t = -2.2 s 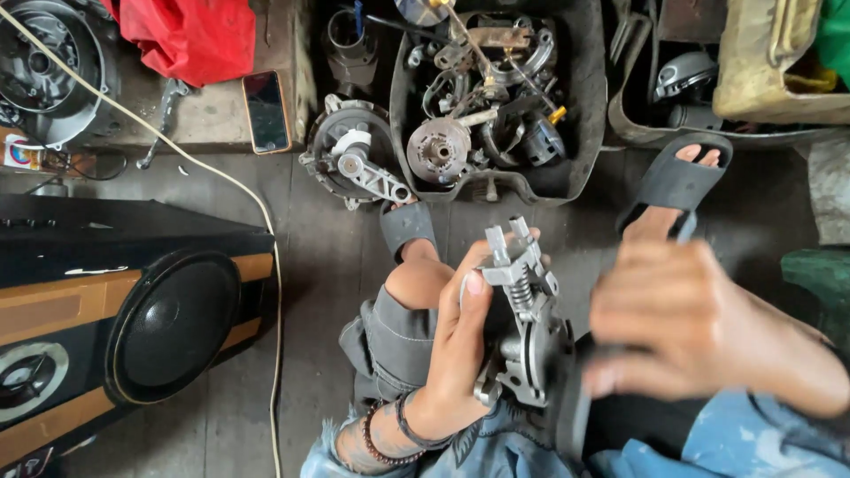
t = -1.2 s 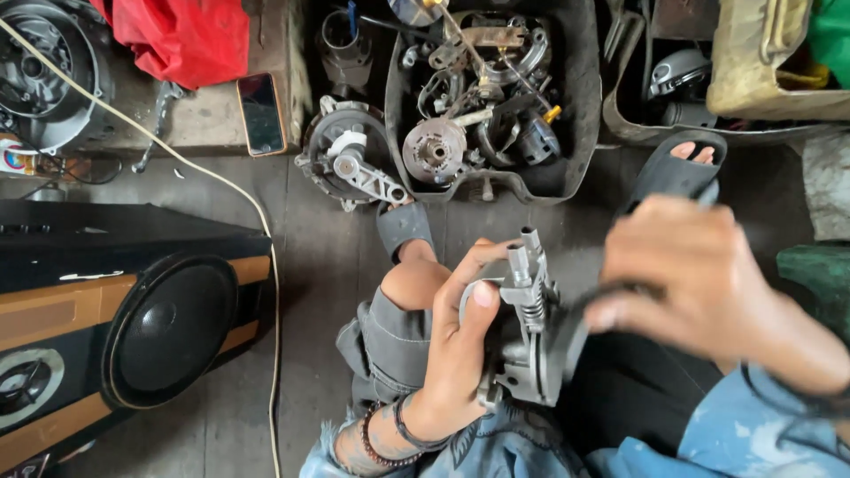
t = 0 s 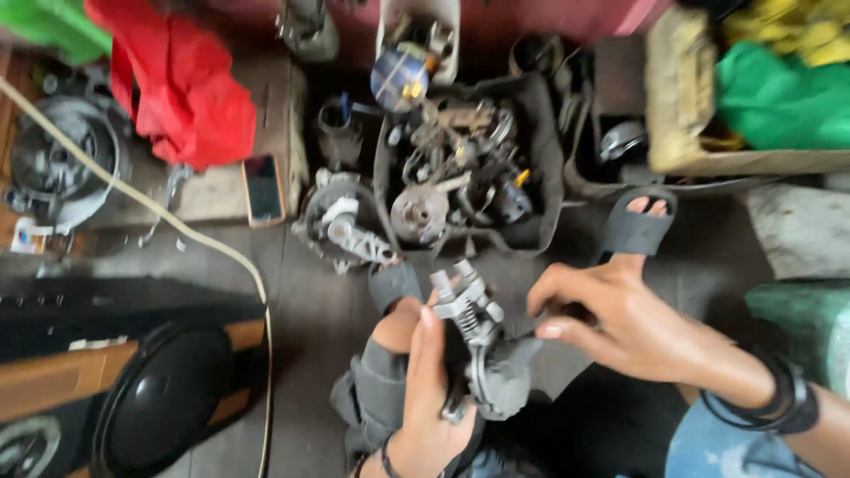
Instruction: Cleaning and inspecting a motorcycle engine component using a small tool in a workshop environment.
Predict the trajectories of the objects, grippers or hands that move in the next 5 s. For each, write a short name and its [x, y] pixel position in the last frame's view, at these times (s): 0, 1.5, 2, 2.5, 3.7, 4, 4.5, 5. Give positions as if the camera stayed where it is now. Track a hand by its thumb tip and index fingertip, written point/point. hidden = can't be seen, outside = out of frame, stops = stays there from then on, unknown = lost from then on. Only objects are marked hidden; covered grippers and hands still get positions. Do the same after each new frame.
silver metal engine component with spring: [483, 348] [471, 330] [465, 332] [459, 330] [478, 328] [461, 336] [471, 338] [466, 331]
small dark cleaning brush: [538, 339] [548, 349] [555, 373] [559, 364] [562, 318] [550, 330] [545, 352] [539, 392]
left hand: [481, 353]/[439, 297] [473, 363]/[420, 293] [396, 303]/[448, 265] [392, 296]/[443, 267] [432, 298]/[463, 261] [415, 308]/[453, 271] [425, 305]/[465, 275] [417, 304]/[454, 270]
right hand: [544, 331]/[539, 312] [561, 360]/[538, 339] [584, 388]/[556, 357] [583, 372]/[565, 349] [577, 332]/[566, 303] [574, 340]/[548, 312] [563, 360]/[549, 335] [561, 394]/[540, 380]

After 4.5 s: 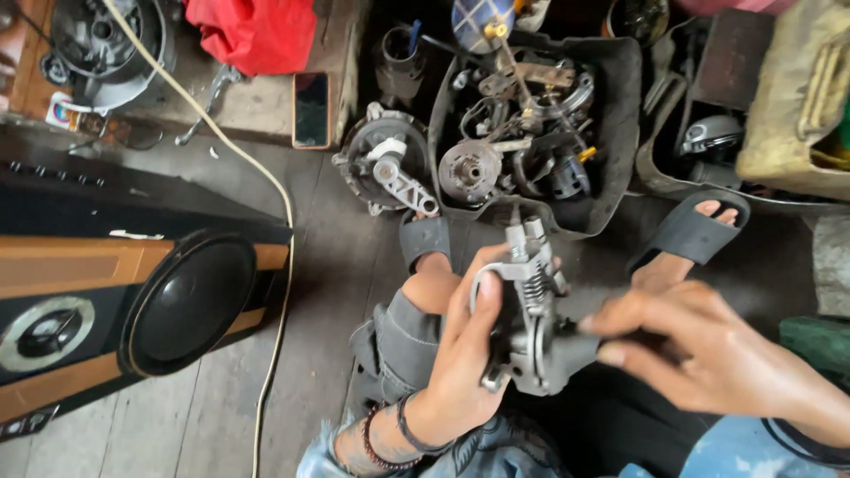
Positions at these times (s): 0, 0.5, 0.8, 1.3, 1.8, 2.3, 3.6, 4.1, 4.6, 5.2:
silver metal engine component with spring: [530, 316] [518, 307] [539, 305] [517, 288] [575, 315] [555, 358] [547, 318] [552, 326] [546, 338] [507, 296]
small dark cleaning brush: [591, 345] [584, 386] [592, 343] [581, 351] [613, 332] [578, 402] [560, 364] [571, 354] [574, 346] [525, 359]
left hand: [490, 271]/[534, 248] [474, 268]/[516, 240] [497, 267]/[549, 252] [467, 257]/[524, 235] [571, 402]/[555, 223] [514, 357]/[559, 279] [545, 299]/[544, 270] [519, 279]/[556, 269] [502, 285]/[551, 279] [482, 250]/[512, 225]
right hand: [608, 357]/[600, 330] [607, 393]/[588, 375] [607, 360]/[594, 325] [605, 365]/[601, 343] [646, 378]/[629, 296] [595, 436]/[610, 374] [560, 390]/[582, 359] [570, 373]/[599, 343] [570, 366]/[600, 337] [524, 383]/[547, 357]

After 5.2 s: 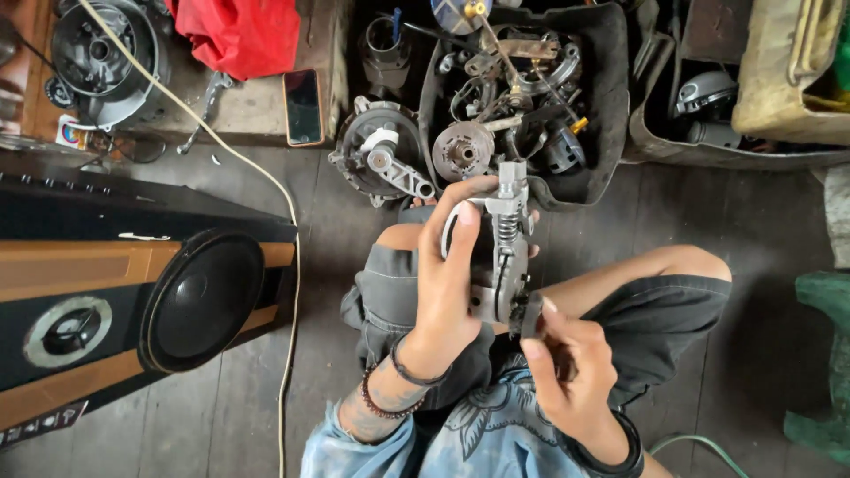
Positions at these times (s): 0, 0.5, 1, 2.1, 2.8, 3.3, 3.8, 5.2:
silver metal engine component with spring: [499, 250] [518, 254] [525, 250] [519, 251] [527, 255] [532, 258] [523, 254] [533, 254]
small dark cleaning brush: [531, 319] [546, 306] [557, 291] [543, 313] [548, 304] [558, 291] [562, 285] [556, 294]
left hand: [470, 206]/[499, 183] [505, 218]/[521, 198] [511, 213]/[529, 196] [505, 213]/[523, 198] [515, 221]/[530, 202] [518, 223]/[534, 207] [497, 207]/[533, 196] [515, 213]/[541, 199]
right hand: [533, 342]/[552, 314] [546, 328]/[561, 295] [558, 315]/[574, 284] [543, 334]/[561, 305] [551, 327]/[569, 296] [559, 315]/[576, 289] [566, 301]/[575, 278] [568, 305]/[568, 284]

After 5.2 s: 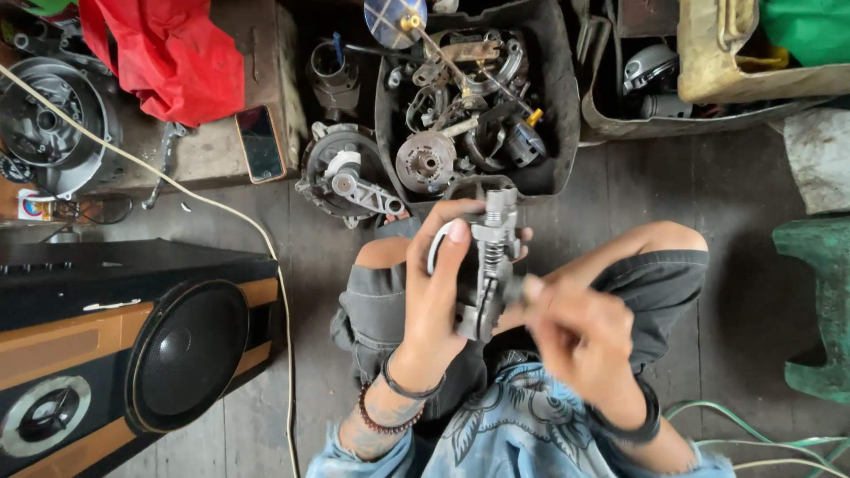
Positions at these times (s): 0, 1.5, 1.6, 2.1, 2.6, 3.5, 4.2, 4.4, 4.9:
silver metal engine component with spring: [486, 266] [488, 266] [492, 264] [496, 266] [509, 262] [559, 273] [575, 270] [571, 270] [566, 268]
small dark cleaning brush: [521, 297] [505, 334] [522, 295] [527, 293] [549, 297] [597, 259] [613, 252] [611, 251] [605, 249]
left hand: [461, 229]/[487, 210] [469, 229]/[485, 215] [474, 226]/[492, 212] [479, 231]/[494, 212] [487, 240]/[497, 211] [259, 184]/[253, 191] [281, 173]/[282, 177] stops
right hand: [535, 306]/[529, 287] [514, 339]/[518, 326] [531, 310]/[538, 289] [531, 306]/[538, 287] [537, 311]/[561, 257] [601, 294]/[591, 274] [607, 286]/[593, 257] stops

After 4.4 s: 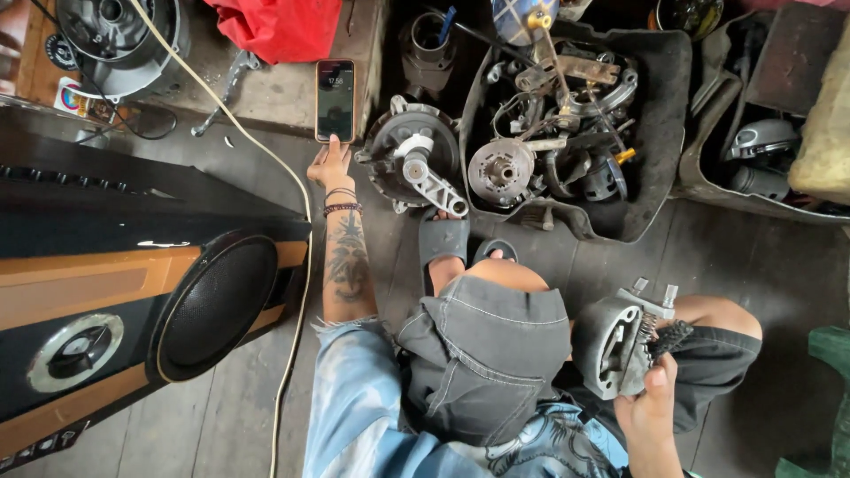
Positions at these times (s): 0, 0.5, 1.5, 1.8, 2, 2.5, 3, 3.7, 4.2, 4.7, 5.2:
silver metal engine component with spring: [619, 343] [614, 339] [631, 415] [603, 389] [617, 417] [566, 463] [573, 459] [538, 456] outside outside [573, 434]
small dark cleaning brush: [669, 339] [664, 334] [698, 438] outside [693, 431] [585, 444] [583, 455] [555, 435] [591, 434] [564, 441] [569, 449]
left hand: [332, 139]/[330, 143] [334, 139]/[332, 141] [628, 426]/[642, 333] [563, 353]/[621, 315] [583, 387]/[616, 332] [546, 469]/[548, 365] [551, 446]/[559, 360] [528, 433]/[505, 335] outside/[543, 376] [551, 471]/[532, 365] [553, 409]/[568, 326]
right hand: [658, 373]/[645, 334] [657, 371]/[639, 334] outside/[673, 366] outside/[740, 464] [699, 456]/[717, 448] [589, 469]/[611, 459] [588, 473]/[607, 464] [546, 459]/[569, 438] [590, 450]/[607, 421] [562, 463]/[583, 436] [564, 474]/[592, 457]

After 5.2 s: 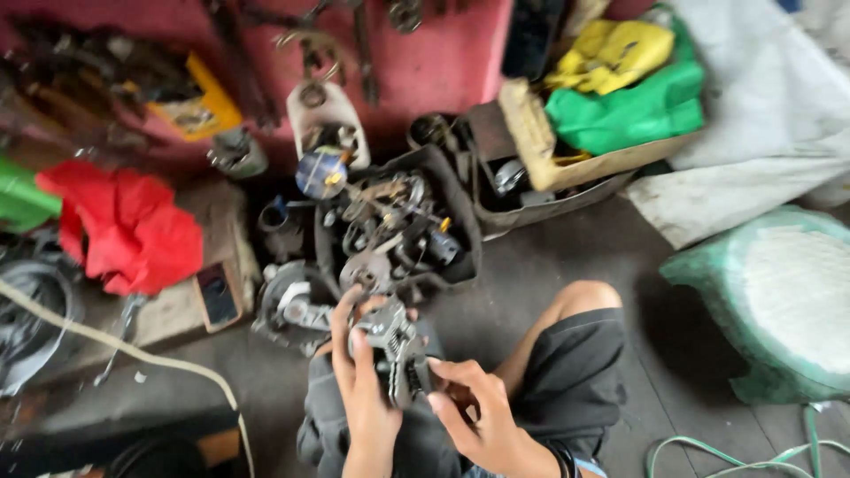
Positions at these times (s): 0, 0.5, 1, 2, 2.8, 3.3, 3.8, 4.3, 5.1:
silver metal engine component with spring: [394, 348] [403, 342] [407, 355] [396, 358] [408, 343] [416, 349] [410, 352] [411, 348] [409, 344]
small dark cleaning brush: [422, 374] [436, 348] [438, 365] [430, 357] [429, 381] [451, 347] [426, 397] [447, 345] [446, 374]
left hand: [359, 330]/[359, 289] [396, 333]/[380, 294] [405, 348]/[382, 308] [390, 341]/[385, 310] [395, 328]/[396, 304] [405, 333]/[410, 311] [397, 337]/[399, 313] [391, 330]/[405, 313] [383, 329]/[397, 303]
right hand: [435, 398]/[433, 367] [449, 367]/[443, 336] [449, 376]/[441, 345] [443, 366]/[429, 335] [445, 388]/[441, 386] [464, 358]/[466, 350] [445, 400]/[433, 390] [459, 354]/[461, 351] [458, 375]/[462, 374]

